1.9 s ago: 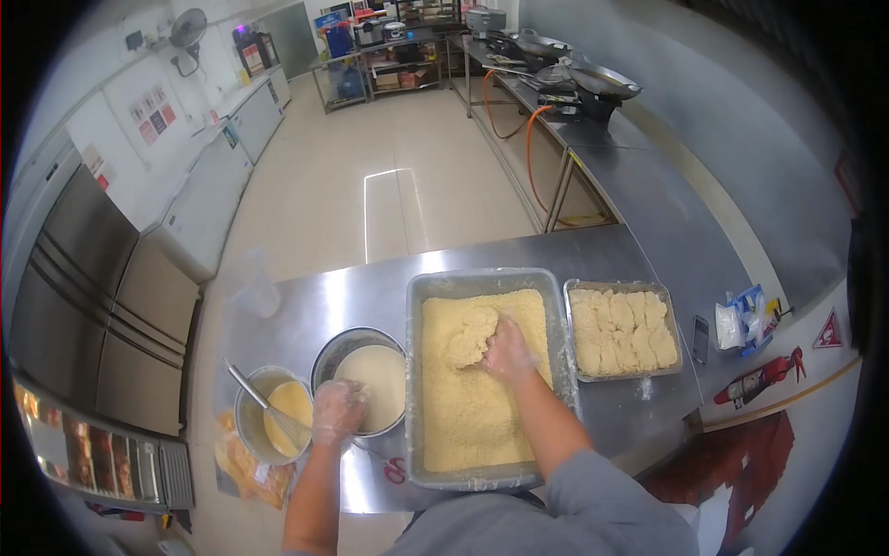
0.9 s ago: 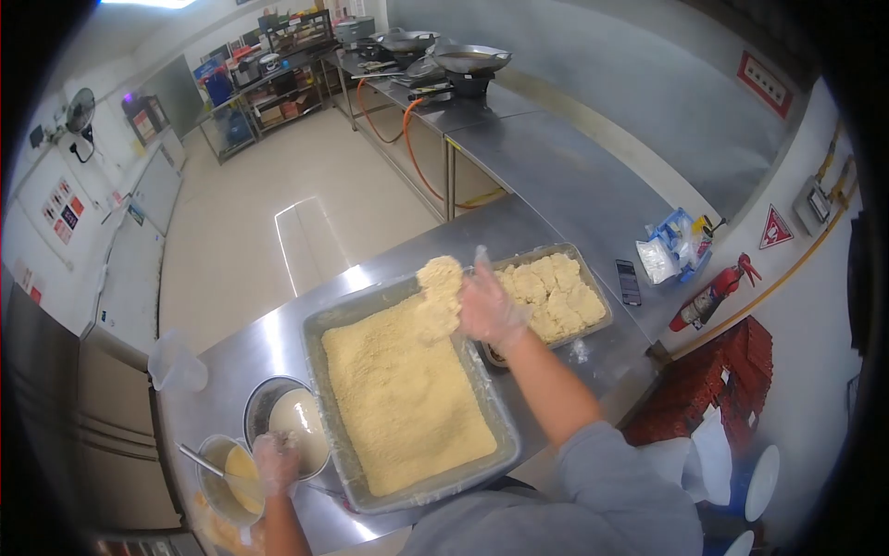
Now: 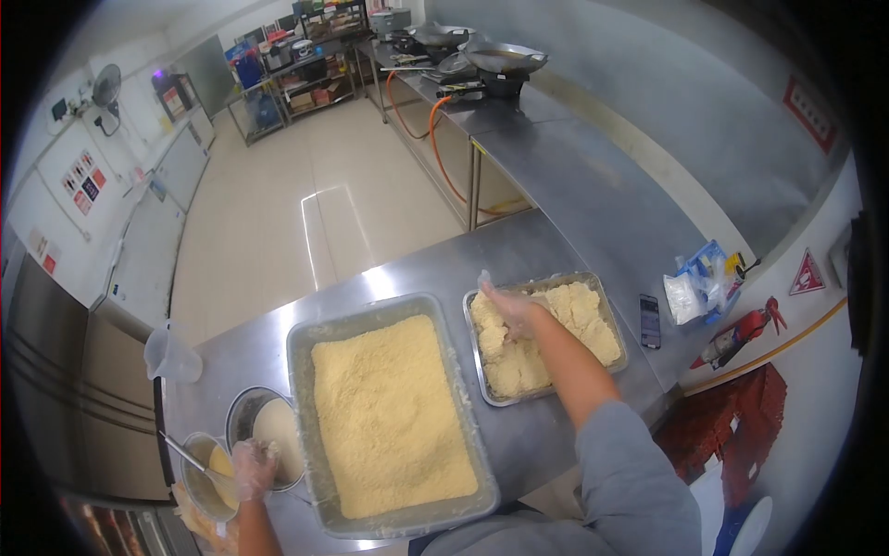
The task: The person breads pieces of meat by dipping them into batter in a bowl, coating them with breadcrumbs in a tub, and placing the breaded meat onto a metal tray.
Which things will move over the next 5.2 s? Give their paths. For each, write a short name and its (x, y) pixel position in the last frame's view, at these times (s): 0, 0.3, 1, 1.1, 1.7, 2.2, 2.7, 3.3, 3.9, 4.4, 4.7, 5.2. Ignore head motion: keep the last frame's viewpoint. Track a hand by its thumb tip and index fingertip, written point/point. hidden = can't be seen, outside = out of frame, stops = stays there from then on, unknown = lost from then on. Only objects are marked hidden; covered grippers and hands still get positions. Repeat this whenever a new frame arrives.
marinated raw meat piece: hidden hidden hidden hidden hidden hidden hidden hidden hidden hidden (179, 513) (149, 507)
left hand: (274, 452)/(264, 449) (274, 453)/(263, 449) (269, 451)/(260, 441) (261, 448)/(253, 438) (178, 519)/(174, 517) (204, 515)/(204, 509) (205, 513)/(203, 507) (201, 512)/(200, 507) (196, 516)/(193, 513) (213, 508)/(210, 503) (185, 517)/(181, 511) (144, 504)/(150, 500)
right hand: (483, 278)/(487, 296) (501, 278)/(511, 297) (406, 450)/(404, 421) (391, 467)/(395, 442) (386, 479)/(390, 460) (403, 478)/(408, 468) (417, 477)/(421, 469) (391, 476)/(393, 463) (405, 473)/(400, 454) (398, 481)/(393, 466) (414, 480)/(409, 465) (414, 481)/(410, 465)

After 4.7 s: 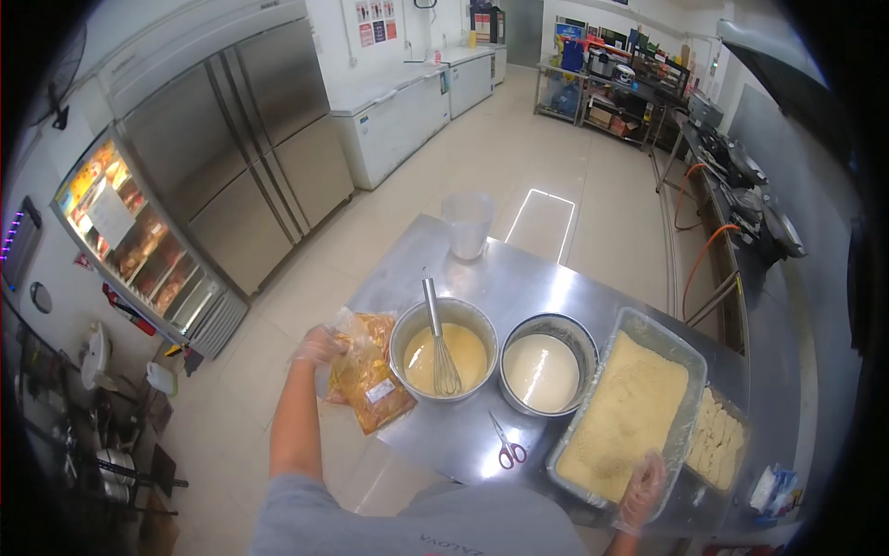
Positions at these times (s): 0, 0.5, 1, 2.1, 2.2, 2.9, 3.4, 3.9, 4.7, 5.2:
marinated raw meat piece: (338, 341) (340, 315) (511, 318) (570, 330) (571, 330) (576, 343) (559, 357) (543, 353) (544, 381) (543, 380)
left hand: (345, 349)/(339, 340) (343, 309)/(348, 310) (494, 308)/(510, 306) (574, 338)/(572, 321) (573, 335)/(571, 320) (579, 356)/(581, 332) (562, 366)/(561, 360) (551, 356)/(541, 354) (548, 367)/(542, 355) (534, 366)/(530, 361)
right hand: (640, 469)/(649, 456) (637, 470)/(647, 457) (632, 446)/(638, 437) (651, 479)/(662, 468) (648, 483)/(660, 471) stops

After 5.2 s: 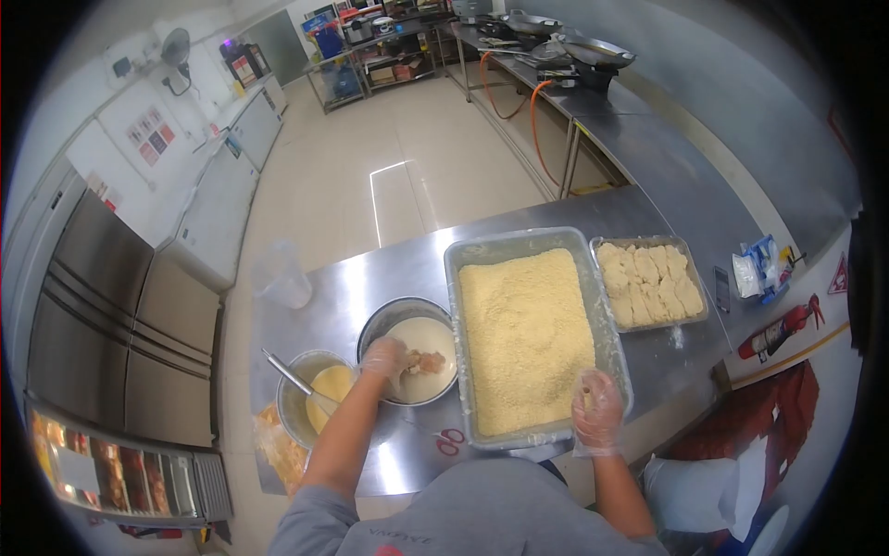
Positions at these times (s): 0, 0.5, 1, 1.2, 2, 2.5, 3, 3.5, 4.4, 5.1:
marinated raw meat piece: (424, 363) (424, 363) (414, 362) (426, 365) (418, 354) (408, 349) (409, 351) (404, 349) (403, 355) (408, 356)
left hand: (404, 358)/(401, 355) (423, 360)/(422, 361) (409, 350)/(406, 343) (432, 369)/(425, 362) (424, 351)/(411, 346) (406, 346)/(394, 346) (398, 349)/(400, 342) (390, 348)/(397, 339) (403, 354)/(394, 355) (400, 354)/(396, 358)
right hand: (580, 394)/(584, 378) (581, 393)/(585, 380) (581, 393)/(585, 378) (580, 393)/(584, 379) (581, 394)/(587, 379) (581, 393)/(585, 378) (582, 394)/(586, 381) (581, 393)/(586, 382) (539, 408)/(539, 378) (528, 267)/(534, 271)

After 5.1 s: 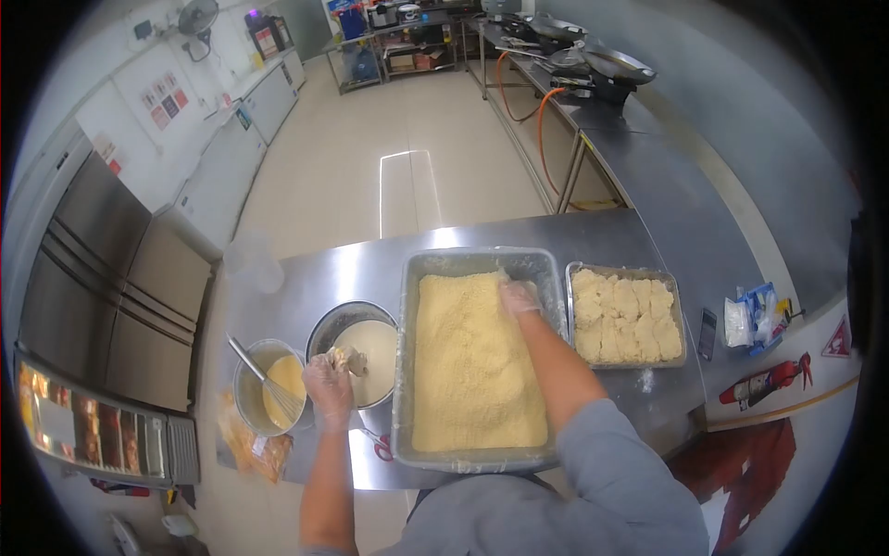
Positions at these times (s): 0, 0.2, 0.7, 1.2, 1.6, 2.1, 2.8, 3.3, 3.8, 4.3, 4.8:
right hand: (494, 284)/(503, 288) (481, 298)/(484, 311) (436, 326)/(442, 313) (450, 359)/(448, 340) (444, 407)/(441, 371) (501, 421)/(499, 408) (504, 403)/(506, 403) (443, 391)/(448, 389) (460, 375)/(460, 373) (597, 332)/(601, 336) (600, 326)/(604, 330)

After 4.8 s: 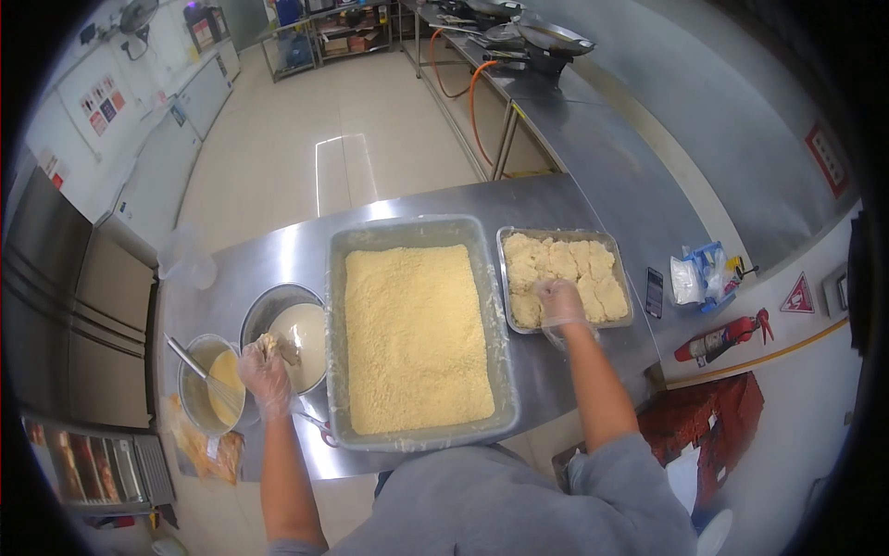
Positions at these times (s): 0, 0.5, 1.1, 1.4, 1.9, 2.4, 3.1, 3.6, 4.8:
right hand: (537, 289)/(542, 293) (503, 279)/(506, 277) (380, 394)/(377, 379) (444, 369)/(445, 362) (402, 333)/(398, 331) (421, 304)/(415, 278) (393, 310)/(398, 304) (408, 321)/(410, 319) (487, 324)/(485, 306)

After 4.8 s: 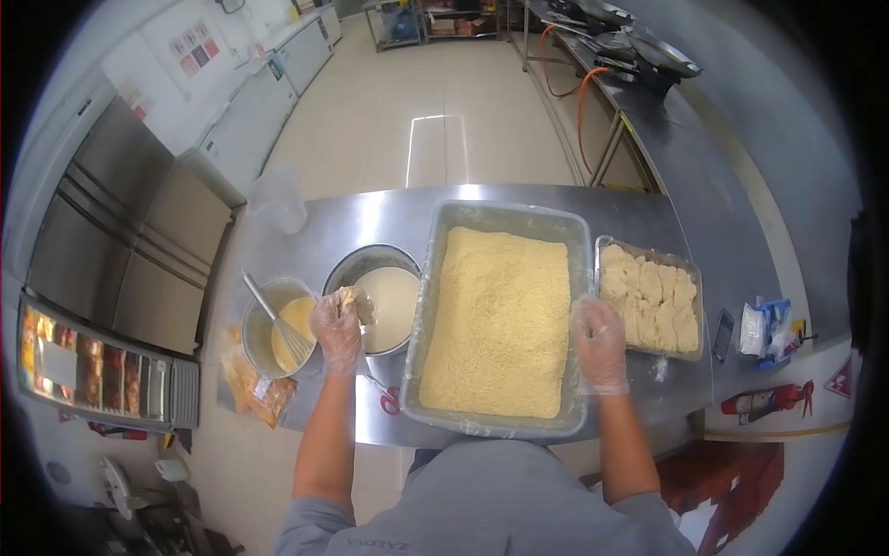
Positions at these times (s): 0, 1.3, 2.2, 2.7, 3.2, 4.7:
marinated raw meat piece: (356, 303) (488, 328) (488, 328) hidden hidden hidden
left hand: (350, 300)/(351, 298) (452, 302)/(446, 282) (381, 320)/(376, 305) stops
right hand: (579, 325)/(582, 308) (560, 346)/(562, 333) (540, 320)/(527, 337) (531, 328)/(510, 346) (526, 336)/(503, 355) (500, 246)/(476, 265)

